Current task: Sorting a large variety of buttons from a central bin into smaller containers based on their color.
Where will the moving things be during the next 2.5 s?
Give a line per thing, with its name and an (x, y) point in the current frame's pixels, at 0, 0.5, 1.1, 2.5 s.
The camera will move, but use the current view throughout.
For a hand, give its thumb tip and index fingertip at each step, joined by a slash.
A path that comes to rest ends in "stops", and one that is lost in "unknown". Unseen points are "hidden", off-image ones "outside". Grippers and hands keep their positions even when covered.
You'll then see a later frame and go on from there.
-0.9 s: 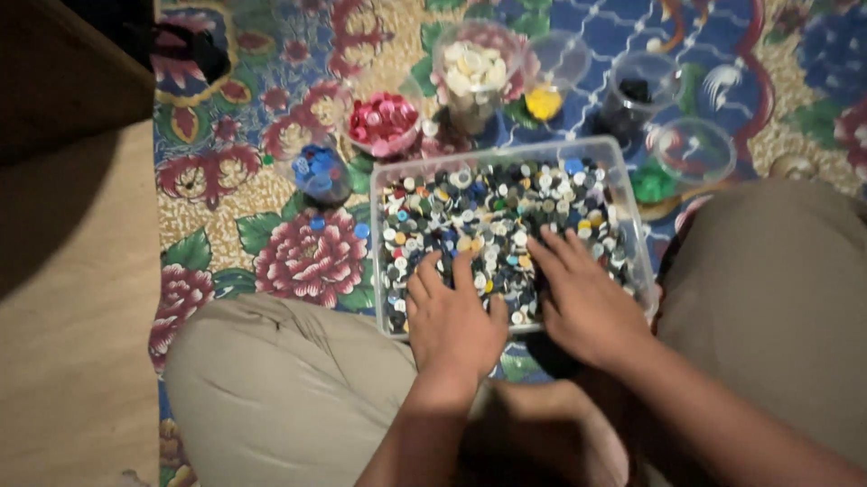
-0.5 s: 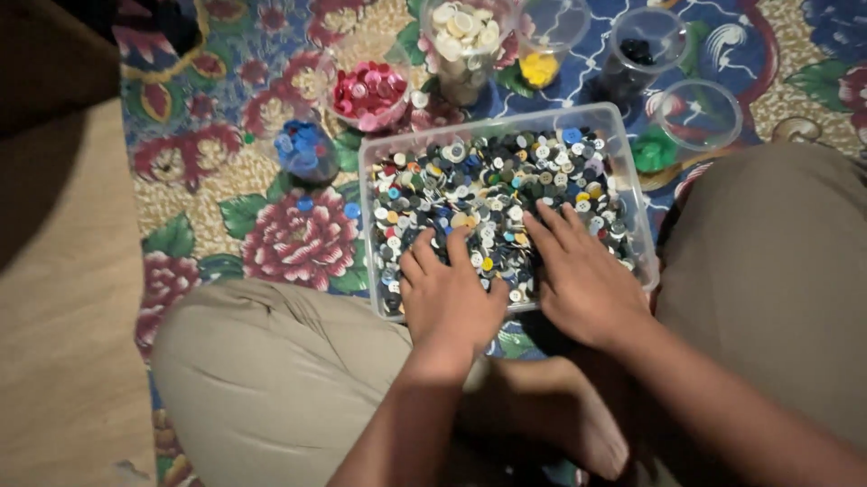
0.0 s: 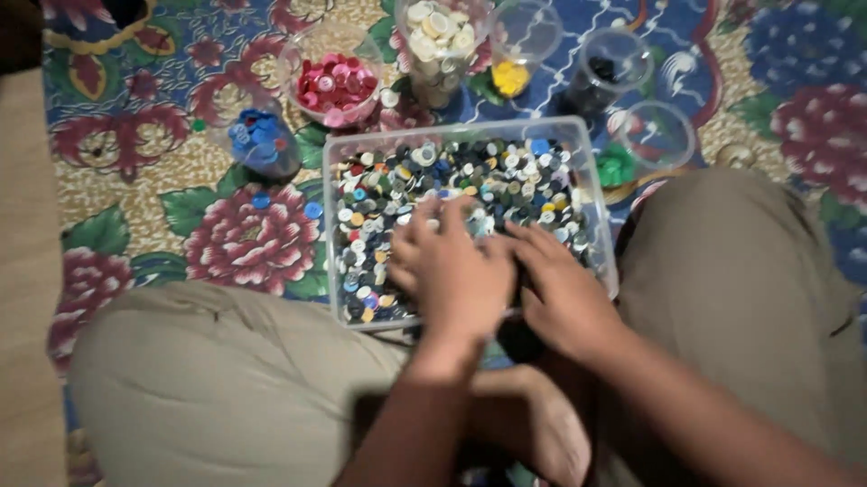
pile of mixed buttons: (463, 227) (465, 229) (448, 237) (467, 228)
left hand: (487, 246)/(475, 209) (516, 231)/(471, 191) (489, 227)/(453, 206) (382, 201)/(390, 194)
right hand: (533, 291)/(503, 246) (537, 287)/(500, 255) (504, 315)/(480, 295) (465, 211)/(450, 197)

